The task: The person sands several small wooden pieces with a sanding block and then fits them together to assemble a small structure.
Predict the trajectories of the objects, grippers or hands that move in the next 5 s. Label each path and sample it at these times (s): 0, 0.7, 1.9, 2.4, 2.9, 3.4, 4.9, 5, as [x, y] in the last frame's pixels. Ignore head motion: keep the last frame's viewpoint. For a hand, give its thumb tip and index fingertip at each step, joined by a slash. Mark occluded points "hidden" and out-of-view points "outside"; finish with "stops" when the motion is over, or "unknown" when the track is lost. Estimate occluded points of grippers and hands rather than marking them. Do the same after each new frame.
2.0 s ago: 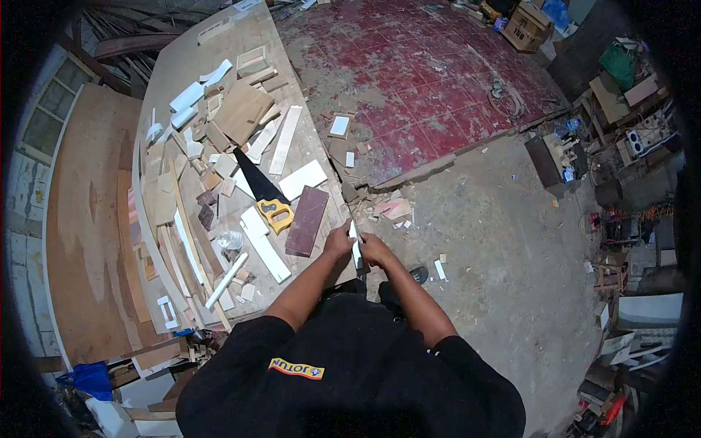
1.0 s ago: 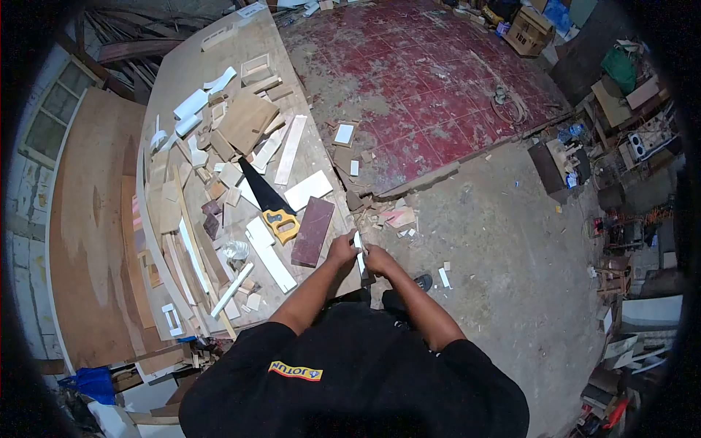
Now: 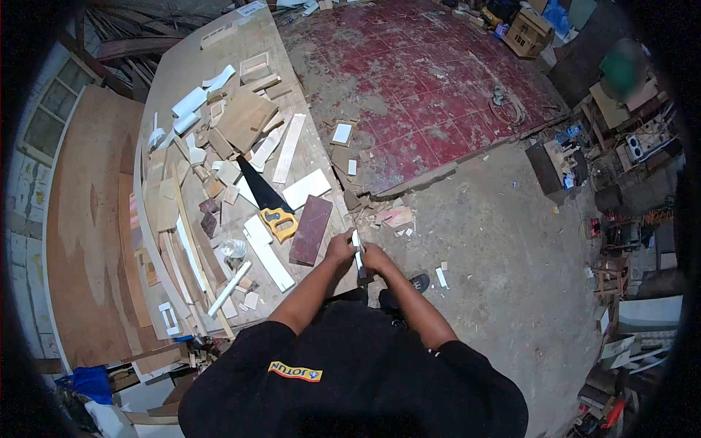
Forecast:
narrow white-faced wooden strip: [357, 249] [357, 249] [358, 255] [354, 249] [342, 245] [334, 234] [331, 214] [333, 213]
long dark-bladed knife: [361, 268] [360, 242] [374, 240] [403, 211] [329, 233] [344, 169] [358, 150] [362, 149]
left hand: [356, 248]/[355, 227] [358, 249]/[356, 227] [359, 250]/[351, 227] [356, 244]/[347, 237] [339, 233]/[343, 241] [332, 229]/[341, 226] [318, 229]/[309, 223] [325, 230]/[309, 223]
right hand: [360, 254]/[358, 247] [363, 254]/[362, 249] [387, 259]/[377, 251] [408, 218]/[409, 216] [358, 228]/[367, 222] [363, 178]/[374, 183] [366, 194]/[356, 190] [367, 191]/[357, 185]

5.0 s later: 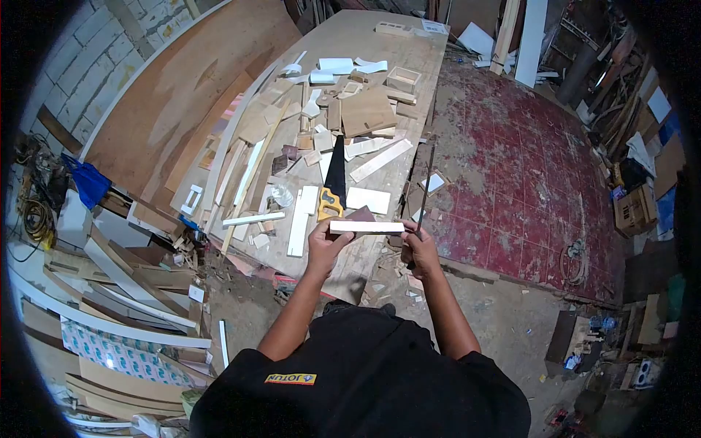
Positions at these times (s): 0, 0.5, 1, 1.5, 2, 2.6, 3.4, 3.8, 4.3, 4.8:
narrow white-faced wooden strip: [367, 228] [374, 230] [376, 237] [376, 236] [388, 239] [399, 245] [327, 241] [269, 234] [272, 216] [308, 219]
long dark-bladed knife: [424, 201] [445, 197] [438, 197] [438, 193] [448, 201] [424, 240] [397, 240] [329, 215] [305, 198] [305, 198]
left hand: [351, 234]/[345, 221] [353, 238]/[350, 223] [351, 238]/[355, 235] [350, 236]/[361, 239] [371, 252]/[375, 244] [380, 255]/[383, 249] [311, 259]/[317, 254] [270, 257]/[265, 251] [270, 240]/[265, 232] [295, 242]/[294, 231]
right hand: [403, 234]/[401, 224] [408, 233]/[410, 219] [406, 233]/[407, 222] [412, 225]/[410, 227] [420, 230]/[420, 232] [401, 244]/[408, 248] [386, 256]/[379, 258] [315, 236]/[315, 242] [283, 219]/[277, 220] [309, 224]/[310, 219]

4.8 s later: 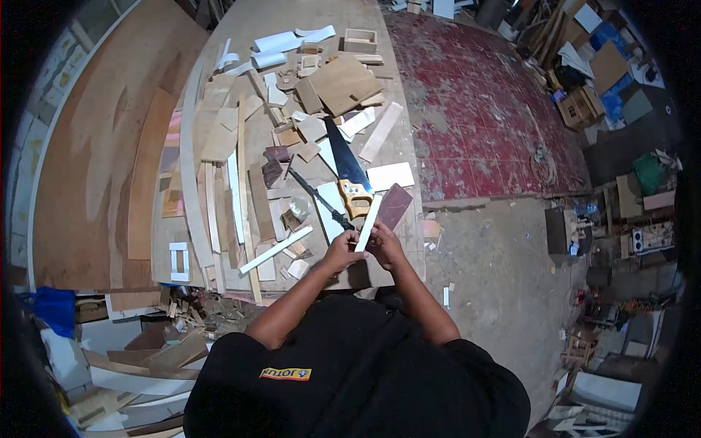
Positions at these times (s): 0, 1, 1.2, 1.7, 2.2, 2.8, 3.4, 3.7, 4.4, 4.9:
narrow white-faced wooden strip: [368, 223] [398, 220] [405, 219] [398, 229] [398, 218] [403, 204] [400, 216] [398, 218] [397, 229] [401, 211]
left hand: [368, 255]/[359, 243] [379, 241]/[370, 229] [381, 252]/[380, 239] [384, 242]/[386, 213] [385, 245]/[388, 215] stops
right hand: [373, 228]/[367, 222] [397, 224]/[393, 226] [406, 225]/[405, 227] [395, 240]/[401, 242] [394, 225]/[401, 229] [397, 210]/[403, 204] [395, 228]/[407, 204] [393, 230]/[402, 208] [392, 243]/[401, 220] [393, 219]/[401, 204]

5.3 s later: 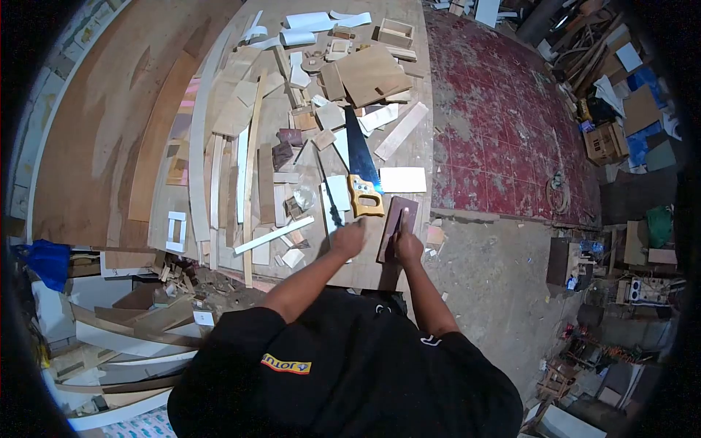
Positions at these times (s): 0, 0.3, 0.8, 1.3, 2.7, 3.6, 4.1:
long dark-bladed knife: [328, 191] [322, 187] [333, 185] [356, 181] stops
long white board: [333, 218] [333, 218] [333, 218] [341, 223] [342, 207] [339, 217] [339, 217]
left hand: [364, 238]/[362, 219] [321, 234]/[319, 227] [335, 230]/[330, 214] [353, 247]/[331, 220] [348, 233]/[341, 213] [387, 249]/[392, 226] [389, 250]/[394, 228]
right hand: [397, 236]/[408, 213] [396, 232]/[404, 220] [396, 234]/[409, 216] [396, 234]/[408, 217] [396, 234]/[409, 216] [402, 221]/[415, 203] [404, 229]/[419, 209]

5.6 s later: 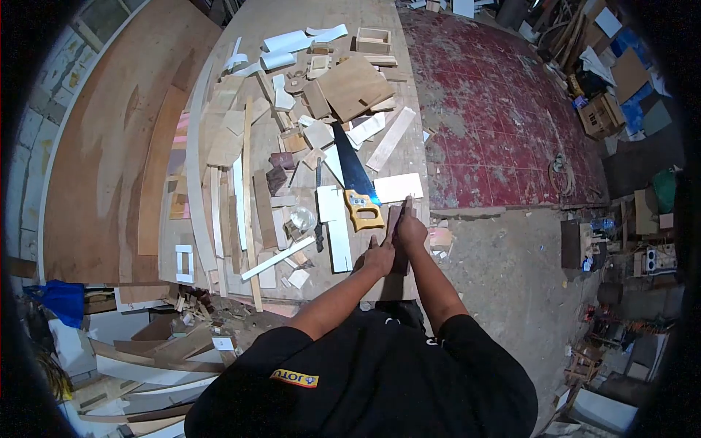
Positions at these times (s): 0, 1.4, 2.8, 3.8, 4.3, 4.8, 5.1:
narrow white-faced wooden strip: [406, 211] [406, 219] [408, 214] [403, 215] [413, 237] [415, 241] [412, 225]
maroon sanding block: [396, 239] [402, 254] [402, 254] [404, 242] [412, 241] [416, 239] [411, 240]
left hand: [386, 264]/[391, 240] [409, 235]/[396, 216] [413, 244]/[404, 245] [396, 273]/[393, 249] [413, 277]/[412, 260] [407, 263]/[403, 239] [412, 266]/[406, 240]
right hand: [402, 218]/[413, 198] [407, 220]/[404, 204] [408, 216]/[403, 215] [404, 224]/[407, 205] [415, 248]/[416, 229] [418, 252]/[421, 230] [411, 236]/[415, 213]

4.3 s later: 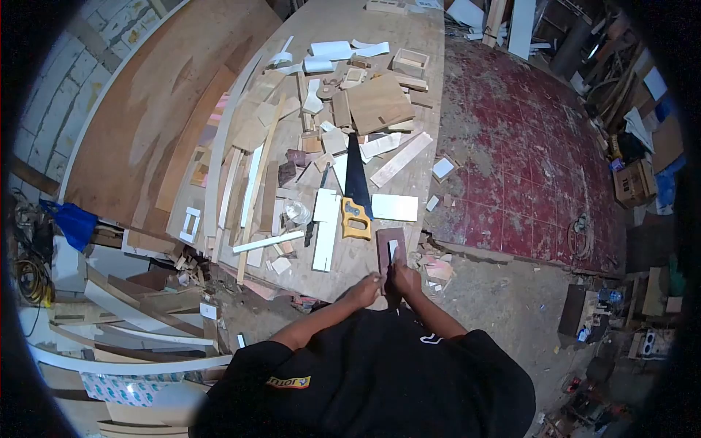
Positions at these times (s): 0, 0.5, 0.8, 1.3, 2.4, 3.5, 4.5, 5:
narrow white-faced wooden strip: [393, 256] [393, 260] [395, 245] [398, 273] [398, 239] [382, 223] [375, 235] [383, 239]
maroon sanding block: [389, 258] [393, 258] [387, 258] [392, 259] [390, 262] [395, 274] stops
left hand: [381, 294]/[385, 277] [380, 279]/[382, 255] [384, 283]/[384, 257] [385, 284]/[385, 256] [387, 285]/[385, 257] [369, 234]/[365, 220] [371, 229]/[357, 213] [381, 237]/[370, 219]
right hand: [392, 267]/[398, 249] [394, 271]/[402, 251] [391, 254]/[401, 234] [398, 284]/[407, 264] [397, 245]/[405, 227] [389, 221]/[377, 213] [383, 231]/[371, 243] [388, 240]/[376, 239]

